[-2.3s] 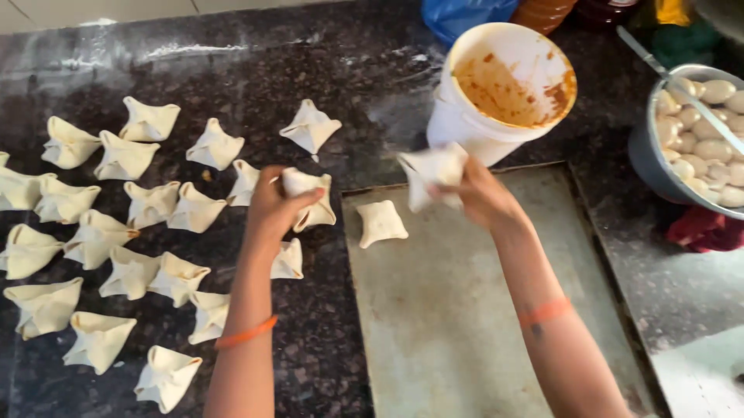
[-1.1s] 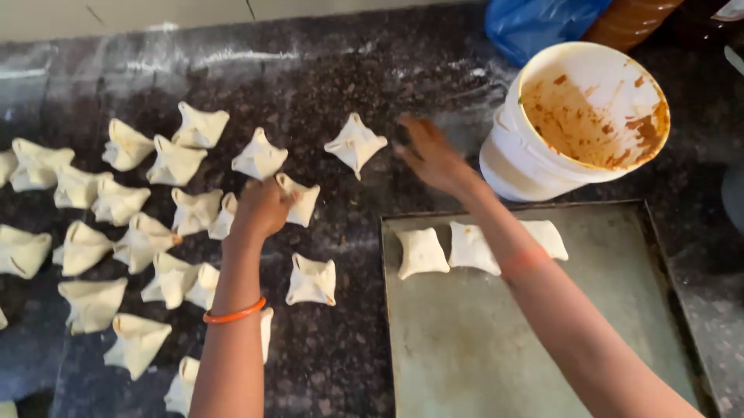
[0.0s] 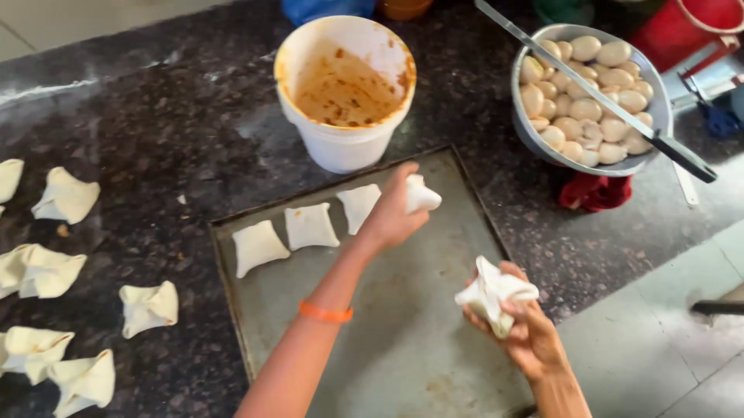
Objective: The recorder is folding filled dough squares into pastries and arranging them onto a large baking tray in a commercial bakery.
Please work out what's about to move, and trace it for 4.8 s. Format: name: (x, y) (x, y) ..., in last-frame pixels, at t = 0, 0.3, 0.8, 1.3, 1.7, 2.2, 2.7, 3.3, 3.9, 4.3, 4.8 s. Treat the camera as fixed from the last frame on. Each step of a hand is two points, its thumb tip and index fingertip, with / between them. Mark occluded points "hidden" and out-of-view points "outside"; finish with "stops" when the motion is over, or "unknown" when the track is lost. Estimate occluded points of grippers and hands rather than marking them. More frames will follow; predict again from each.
large metal baking tray: (378, 319) (378, 319) (378, 319) (378, 319) (378, 319) (378, 319) (366, 308) (350, 337) stops
folded dough pastry: (258, 246) (258, 246) (258, 246) (258, 246) (258, 246) (258, 246) (258, 246) (225, 258) (231, 263) stops
folded dough pastry: (310, 225) (310, 225) (325, 220) (302, 229) (302, 229) (302, 229) (302, 229) (261, 243) (280, 242) stops
folded dough pastry: (359, 206) (359, 206) (359, 206) (376, 201) (343, 217) stops
folded dough pastry: (420, 194) (416, 183) (420, 179) (420, 179) (428, 196) (387, 201) stops
folded dough pastry: (494, 294) (498, 202) (474, 203) (473, 179) (460, 181) (426, 186) stops
folded dough pastry: (84, 382) (84, 382) (84, 382) (84, 382) (84, 382) (84, 382) (84, 382) (84, 382) (155, 372) (187, 381) (247, 337)
folded dough pastry: (149, 308) (149, 308) (149, 308) (149, 308) (149, 308) (149, 308) (149, 308) (149, 308) (188, 321) (286, 319) (285, 317)
left hand: (420, 213)/(411, 170) (392, 213)/(397, 156) (321, 240)/(326, 200) (369, 225)/(363, 188) (419, 220)/(415, 176) (361, 255)/(340, 219) (237, 346)/(217, 326) (232, 274)/(219, 239) (166, 369)/(142, 364) (205, 380)/(196, 348) (251, 366)/(220, 308)
right hand: (503, 305)/(500, 266) (476, 238)/(483, 178) (459, 235)/(459, 186) (458, 211)/(461, 160) (457, 201)/(453, 160) (476, 223)/(471, 169) (464, 204)/(461, 179) (285, 261)/(260, 222) (208, 332)/(199, 296) (295, 314)/(287, 269) (316, 320)/(274, 282)

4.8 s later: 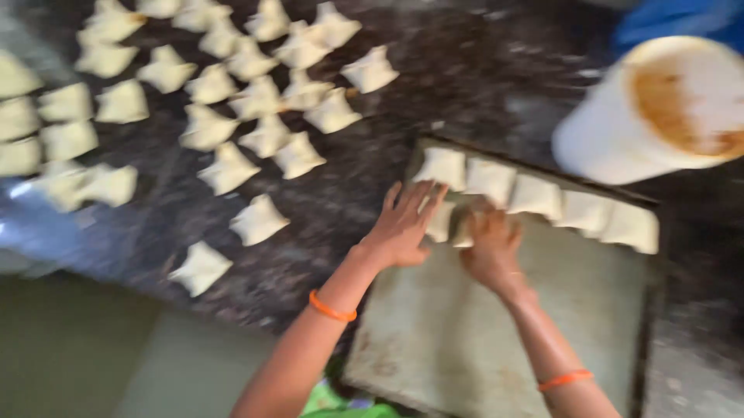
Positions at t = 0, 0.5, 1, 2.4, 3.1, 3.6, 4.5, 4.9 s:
folded dough pastry: (438, 221) (457, 205) stops
folded dough pastry: (467, 229) (512, 222) stops
folded dough pastry: (201, 268) (220, 298) (396, 236) (556, 233) stops
folded dough pastry: (258, 219) (264, 241) (555, 279) (608, 252) stops
folded dough pastry: (332, 111) (332, 111) (332, 111) (357, 99) (340, 209) (426, 256) (448, 247) (448, 247)
folded dough pastry: (370, 71) (370, 71) (370, 71) (388, 61) (593, 253) (663, 274) stops
folded dough pastry: (228, 170) (228, 170) (228, 170) (228, 170) (228, 170) (228, 170) (262, 162) (371, 219)
folded dough pastry: (299, 154) (299, 154) (299, 154) (299, 154) (299, 154) (299, 154) (319, 148) (522, 251)
left hand: (413, 244)/(435, 186) (228, 301)/(207, 271) (411, 263)/(410, 222) (356, 100)/(345, 80) (325, 203)/(351, 185) (414, 272)/(428, 229) (262, 169)/(247, 152) (382, 241)/(388, 210)
right hand: (463, 251)/(461, 200) (269, 251)/(278, 218) (553, 296)/(539, 254) (397, 63)/(413, 49) (597, 257)/(591, 224) (602, 289)/(601, 232) (315, 159)/(329, 129) (497, 274)/(500, 222)

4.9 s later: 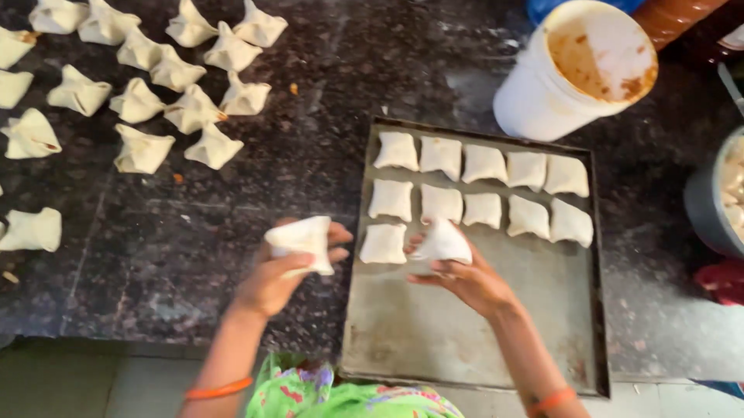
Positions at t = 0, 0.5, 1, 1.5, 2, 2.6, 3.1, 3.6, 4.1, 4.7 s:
folded dough pastry: (302, 243) (442, 264) (408, 257) (367, 249) stops
folded dough pastry: (443, 243) (478, 265) (493, 265) stops
folded dough pastry: (213, 147) (213, 147) (234, 180) (316, 238) (514, 267) (492, 258) stops
folded dough pastry: (244, 95) (244, 95) (249, 127) (387, 185) (558, 273) (534, 261) stops
folded dough pastry: (31, 230) (31, 230) (31, 230) (31, 230) (31, 230) (31, 230) (31, 230) (67, 304) (202, 349) (333, 296)
folded dough pastry: (143, 150) (143, 150) (143, 150) (143, 150) (143, 150) (143, 150) (143, 150) (159, 205) (367, 353) (392, 299)
left hand: (320, 260)/(320, 229) (420, 280)/(429, 233) (238, 181)/(217, 171) (334, 253)/(329, 211) (511, 286)/(533, 243) (346, 277)/(319, 252) (100, 267)/(83, 257) (52, 325)/(70, 282) (182, 361)/(210, 316) (177, 145)/(171, 121)
right hand: (432, 266)/(427, 217) (476, 270)/(467, 231) (261, 129)/(265, 106) (389, 208)/(384, 165) (567, 300)/(564, 251) (554, 262)/(554, 252) (422, 219)/(433, 199) (167, 213)/(170, 180) (364, 361)/(341, 319) (286, 178)/(285, 149)

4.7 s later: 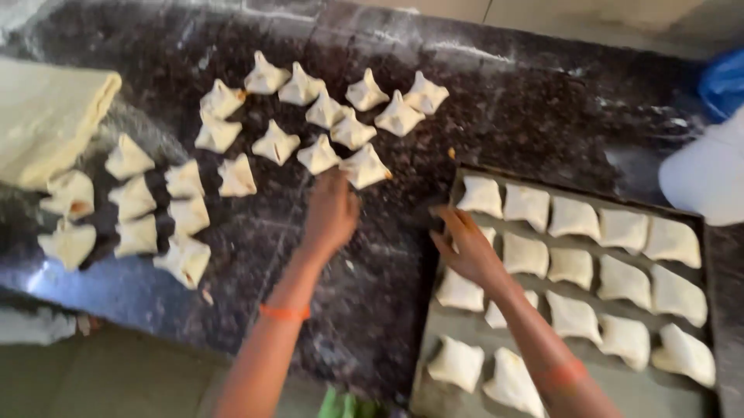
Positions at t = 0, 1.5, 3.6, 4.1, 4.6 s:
large metal baking tray: (570, 313) (570, 313) (368, 393) outside outside
folded dough pastry: (351, 130) (371, 144) hidden hidden outside
left hand: (356, 203)/(355, 182) (394, 161)/(378, 150) outside outside outside
right hand: (436, 242)/(439, 216) (491, 189)/(494, 162) unknown

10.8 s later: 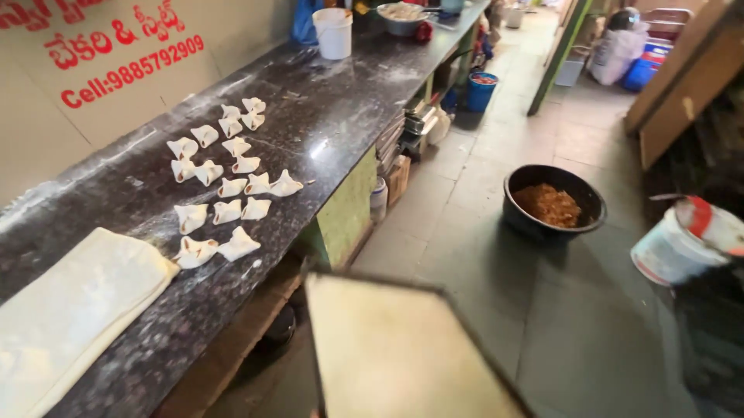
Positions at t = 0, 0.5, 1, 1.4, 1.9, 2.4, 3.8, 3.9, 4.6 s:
large metal baking tray: (401, 354) (410, 167) (386, 160) (369, 155) stops
folded dough pastry: (252, 120) (252, 120) (252, 120) (221, 144) (236, 134) (281, 147) (298, 155) stops
folded dough pastry: (253, 104) (253, 104) (253, 104) (219, 120) (281, 82) (292, 132) (316, 141) stops
folded dough pastry: (230, 125) (230, 125) (230, 125) (230, 125) (230, 125) (230, 125) (327, 94) (330, 101) (323, 111)
folded dough pastry: (230, 111) (230, 111) (230, 111) (230, 111) (230, 111) (230, 111) (336, 68) (334, 75) (339, 85)
left hand: (337, 391)/(320, 372) (361, 199)/(345, 202) (274, 134)/(271, 139) (222, 142)/(208, 151) (248, 119)/(230, 127) (286, 143)/(269, 127) (329, 99)/(314, 87) (334, 106)/(319, 93) (284, 120)/(268, 111)

